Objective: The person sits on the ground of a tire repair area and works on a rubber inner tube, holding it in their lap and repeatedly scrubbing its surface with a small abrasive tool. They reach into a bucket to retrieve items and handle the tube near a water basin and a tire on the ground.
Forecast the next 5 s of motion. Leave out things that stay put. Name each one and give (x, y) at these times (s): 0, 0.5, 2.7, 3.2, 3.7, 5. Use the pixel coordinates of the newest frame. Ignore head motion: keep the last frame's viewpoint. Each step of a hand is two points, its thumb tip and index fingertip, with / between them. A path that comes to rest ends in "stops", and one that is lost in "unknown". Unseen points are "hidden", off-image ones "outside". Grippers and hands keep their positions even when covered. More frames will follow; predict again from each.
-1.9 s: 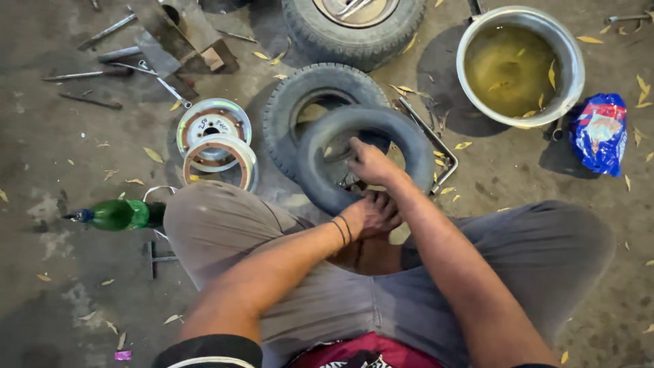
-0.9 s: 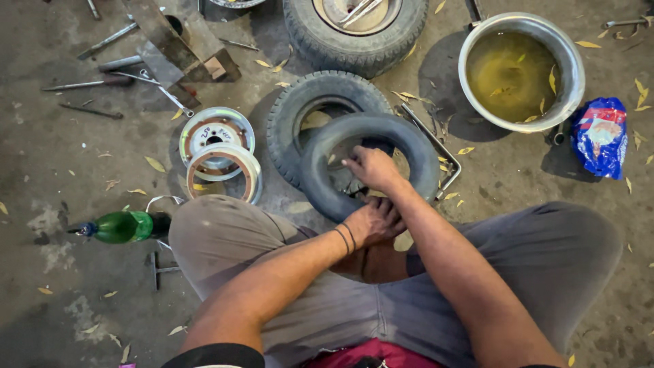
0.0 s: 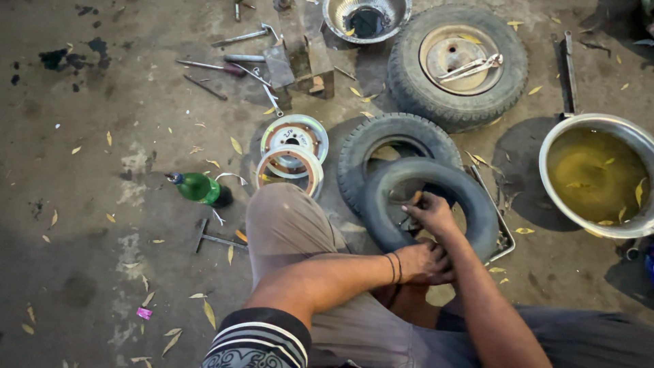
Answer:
black rubber inner tube: (429, 211) (429, 212) (412, 186) (386, 169) (425, 162) (459, 230)
wooden sanding block: hidden hidden (476, 271) (474, 270) (470, 278) (469, 220)
left hand: (438, 275)/(457, 273) (441, 277)/(454, 274) (397, 157)/(399, 144) (362, 144)/(364, 116) (391, 158)/(422, 129) (461, 232)/(454, 230)
right hand: (403, 206)/(411, 202) (406, 215)/(408, 211) (591, 239)/(600, 238) (483, 248)/(494, 245) (458, 255)/(476, 258) (447, 246)/(476, 210)

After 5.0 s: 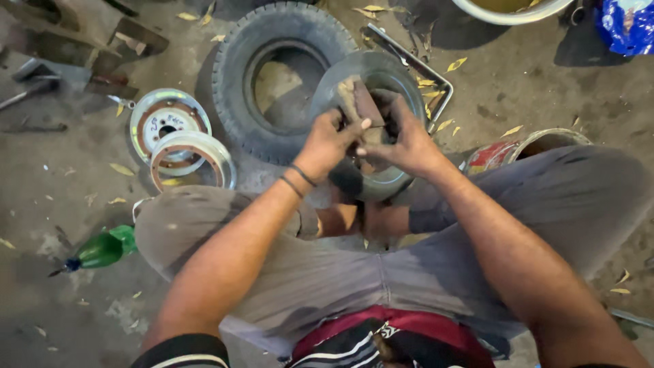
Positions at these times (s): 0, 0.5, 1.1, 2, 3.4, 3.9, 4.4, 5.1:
black rubber inner tube: (366, 125) (363, 128) (361, 119) (391, 109) (391, 127) (385, 130) (387, 130) (391, 132)
wooden sanding block: (364, 114) (368, 90) (416, 96) (382, 145) (426, 103) (381, 132) (392, 121) (381, 128)
left hand: (370, 125)/(366, 123) (341, 113)/(344, 85) (395, 169)/(393, 110) (352, 107)/(349, 111) (360, 138)/(340, 142) (355, 141)/(353, 135) (364, 142)/(356, 136) (359, 142)/(362, 134)
right hand: (358, 155)/(370, 92) (375, 123)/(392, 89) (407, 98)/(416, 81) (370, 118)/(366, 125) (401, 88)/(419, 70) (379, 114)/(384, 104) (384, 105)/(395, 89) (374, 118)/(380, 103)

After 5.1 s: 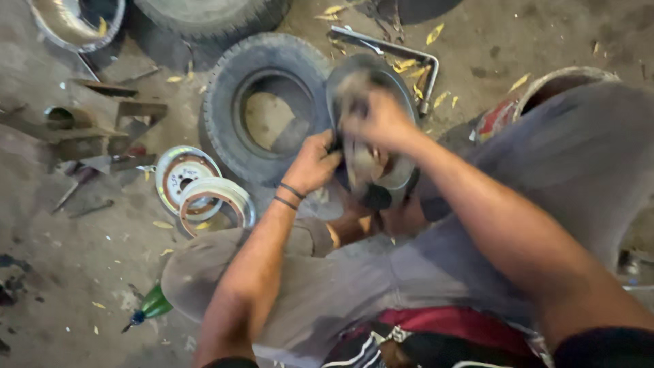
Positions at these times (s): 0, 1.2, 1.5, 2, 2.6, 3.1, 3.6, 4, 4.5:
wooden sanding block: (357, 133) (368, 115) (368, 115) (352, 147) (356, 156) (385, 99) (372, 99) (386, 98) (377, 97)
left hand: (343, 151)/(345, 141) (344, 154)/(339, 152) (343, 152)/(334, 151) (341, 145)/(332, 149) (340, 142)/(334, 146) (341, 141)/(329, 146) (342, 142)/(337, 146) stops
right hand: (350, 124)/(353, 106) (358, 113)/(364, 91) (358, 112)/(365, 94) (352, 117)/(356, 94) (357, 118)/(359, 97) (369, 101)/(378, 83) (369, 96)/(378, 74) (373, 95)/(382, 81) (369, 98)/(378, 81)

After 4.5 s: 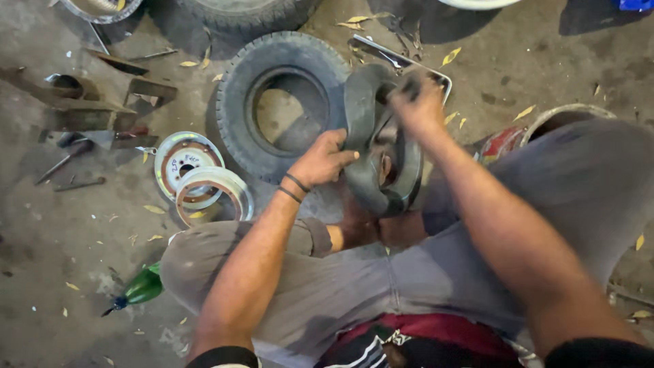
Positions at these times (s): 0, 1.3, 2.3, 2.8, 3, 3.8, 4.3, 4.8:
wooden sanding block: (393, 109) (385, 124) (362, 153) (385, 121) (396, 113) (357, 158) (391, 117) (377, 126)
right hand: (386, 109)/(396, 94) (379, 111)/(389, 91) (367, 126)/(369, 106) (380, 111)/(387, 93) (382, 110)/(391, 94) (367, 127)/(370, 110) (379, 112)/(387, 98) (374, 113)/(383, 98)

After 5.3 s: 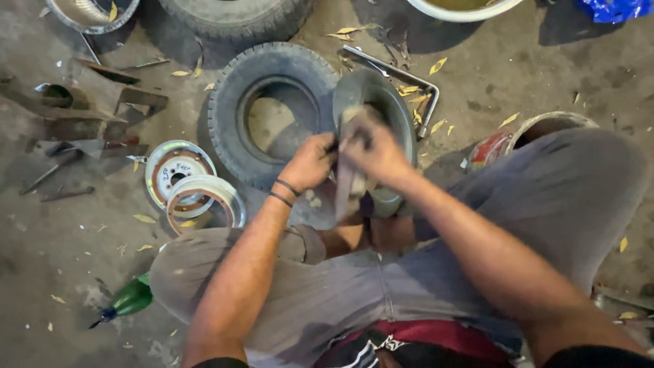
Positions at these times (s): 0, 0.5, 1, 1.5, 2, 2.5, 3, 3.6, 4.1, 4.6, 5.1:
wooden sanding block: (350, 164) (390, 119) (358, 145) (361, 145) (389, 116) (352, 164) (381, 126) (385, 122) (367, 135) (355, 160) (389, 119)
right hand: (364, 127)/(369, 105) (376, 116)/(388, 100) (361, 124)/(368, 104) (363, 122)/(370, 109) (376, 110)/(386, 96) (359, 132)/(366, 120) (376, 115)/(385, 102) (383, 112)/(391, 104) (367, 120)/(377, 103) (365, 123)/(373, 100) (376, 113)/(386, 100)

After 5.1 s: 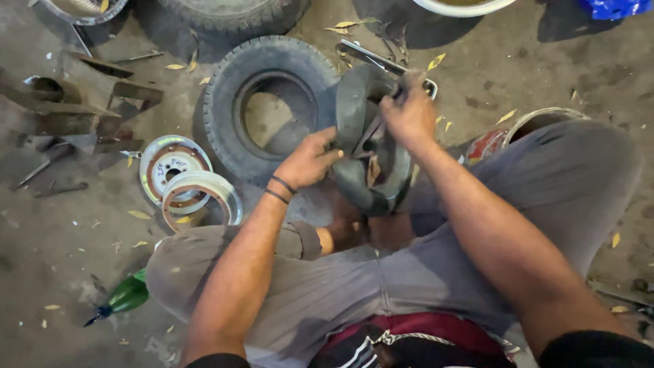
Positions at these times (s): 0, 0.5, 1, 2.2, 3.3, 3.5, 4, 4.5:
wooden sanding block: (386, 114) (365, 128) (354, 146) (356, 146) (361, 141) (381, 122) (348, 157) (354, 148)
left hand: (339, 154)/(346, 142) (339, 154)/(346, 136) (338, 155)/(346, 139) (339, 154)/(340, 152) (337, 149)/(335, 151) (339, 150)/(331, 153) (333, 155)/(325, 156) (331, 154)/(323, 157)
right hand: (373, 109)/(382, 95) (359, 120)/(368, 101) (361, 116)/(367, 102) (360, 121)/(366, 111) (363, 118)/(370, 106) (371, 113)/(383, 101) (353, 132)/(358, 125) (357, 128)/(366, 114)

